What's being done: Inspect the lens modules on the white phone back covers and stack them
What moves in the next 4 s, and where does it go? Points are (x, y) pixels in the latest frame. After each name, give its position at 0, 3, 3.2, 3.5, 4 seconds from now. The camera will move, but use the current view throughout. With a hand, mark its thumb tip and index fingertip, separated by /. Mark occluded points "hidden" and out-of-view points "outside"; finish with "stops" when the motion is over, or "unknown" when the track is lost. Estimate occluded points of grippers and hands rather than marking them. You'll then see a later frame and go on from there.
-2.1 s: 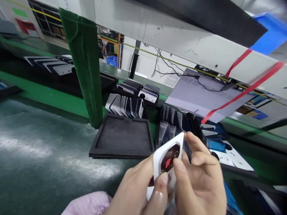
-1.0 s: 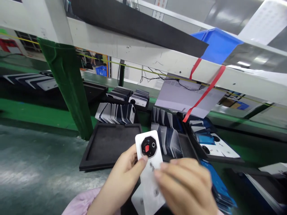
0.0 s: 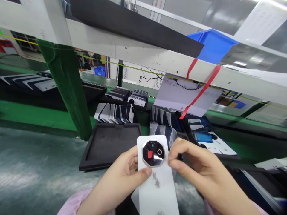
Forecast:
white phone back cover with black lens module: (135, 200) (146, 189) (148, 189) (146, 190) (171, 204)
right hand: (169, 157)/(172, 167) (151, 177)/(154, 176) (154, 181)/(160, 169) (160, 191)/(156, 171) (180, 191)/(171, 193)

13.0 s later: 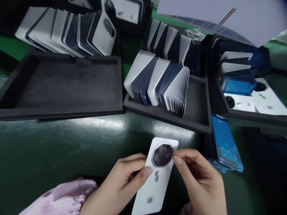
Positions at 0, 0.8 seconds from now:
white phone back cover with black lens module: (156, 177) (222, 192)
left hand: (153, 167)/(156, 184) (151, 178)/(169, 190)
right hand: (173, 155)/(172, 160) (201, 154)/(199, 178)

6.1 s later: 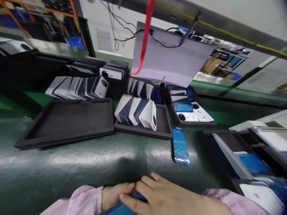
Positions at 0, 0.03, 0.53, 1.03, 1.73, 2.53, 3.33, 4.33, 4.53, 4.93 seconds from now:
stack of blue-filmed back covers: (126, 207) (123, 208) (118, 166) (115, 165) (112, 158) (112, 159) (109, 155) (112, 155) (112, 154) (110, 154)
fanned bunch of blue-filmed back covers: hidden hidden hidden hidden (159, 147) (163, 133) (164, 141) (165, 137) (149, 146) (140, 148)
left hand: (141, 185)/(148, 189) (141, 185)/(148, 189) (116, 159)/(121, 154) (114, 160)/(119, 152) (110, 148)/(118, 147) (110, 152)/(112, 147) (107, 147)/(116, 144) (109, 149)/(110, 148) stops
right hand: (141, 213)/(122, 191) (138, 212)/(118, 197) (119, 170)/(127, 161) (126, 159)/(132, 161) (159, 149)/(158, 144) (159, 141)/(159, 143) (161, 140)/(163, 139) (162, 141)/(165, 139) (146, 150)/(147, 146) (142, 148)/(144, 144)

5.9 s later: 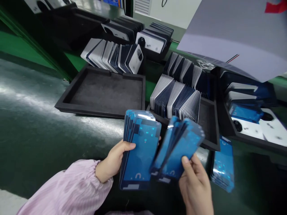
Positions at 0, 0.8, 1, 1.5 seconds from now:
fanned bunch of blue-filmed back covers: (178, 150) (175, 150) (213, 158) (173, 151)
left hand: (138, 141)/(143, 140) (140, 141)/(144, 141) (143, 139)/(143, 130) (138, 135)/(142, 137)
right hand: (183, 154)/(182, 148) (180, 155)/(179, 149) (205, 156)/(201, 155) (178, 156)/(178, 148)

